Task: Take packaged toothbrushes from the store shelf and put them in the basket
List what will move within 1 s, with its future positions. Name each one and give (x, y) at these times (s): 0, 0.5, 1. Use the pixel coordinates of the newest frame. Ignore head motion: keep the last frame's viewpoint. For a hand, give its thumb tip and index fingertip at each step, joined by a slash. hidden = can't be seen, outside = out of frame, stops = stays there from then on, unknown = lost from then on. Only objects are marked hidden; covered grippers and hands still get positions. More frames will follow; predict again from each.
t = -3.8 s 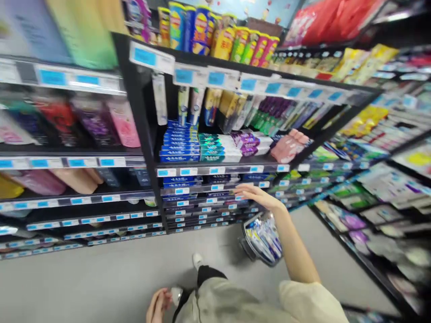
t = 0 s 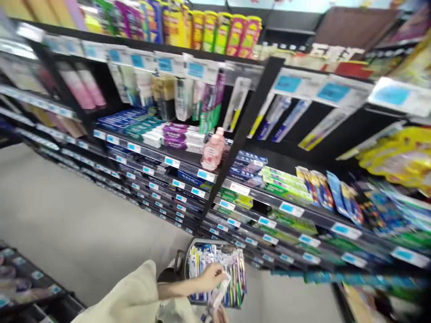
white and pale green toothbrush pack: hidden (196, 250) (137, 187)

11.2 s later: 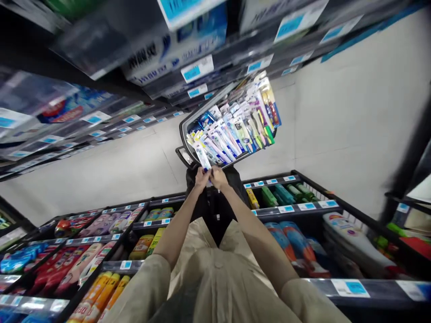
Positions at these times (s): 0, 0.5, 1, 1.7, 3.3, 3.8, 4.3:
white and blue toothbrush pack: (203, 159) (194, 182) hidden hidden hidden hidden hidden

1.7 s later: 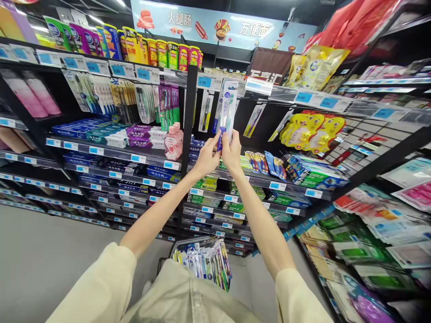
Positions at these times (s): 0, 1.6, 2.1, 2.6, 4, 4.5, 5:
left hand: (220, 153)/(222, 131) (163, 273)/(159, 280) unknown
right hand: (225, 134)/(224, 133) (214, 127)/(218, 129) (218, 203)/(215, 205) (195, 302)/(192, 297) (208, 286)/(208, 281) (199, 304)/(200, 307) (211, 275)/(212, 274)

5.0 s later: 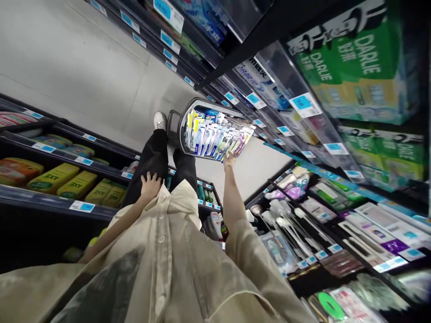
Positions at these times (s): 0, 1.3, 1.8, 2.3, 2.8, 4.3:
green and black toothbrush pack: hidden (245, 151) (256, 156) (204, 190) outside hidden
left hand: (159, 182)/(161, 180) (162, 180)/(163, 178) (181, 173)/(181, 172) unknown
right hand: (222, 154)/(223, 151) (238, 150)/(241, 148) (249, 164)/(248, 165) (206, 210)/(207, 186) outside unknown

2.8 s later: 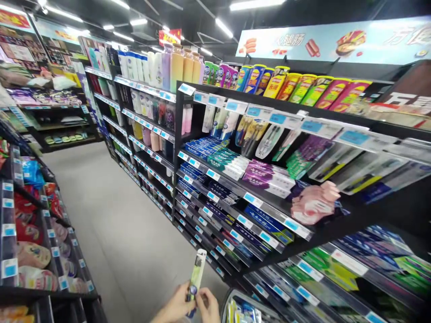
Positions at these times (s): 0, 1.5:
green and black toothbrush pack: (195, 281) (208, 126)
left hand: (202, 305)/(199, 295) (163, 206)/(167, 210)
right hand: (195, 295)/(195, 299) (202, 134)/(214, 130)

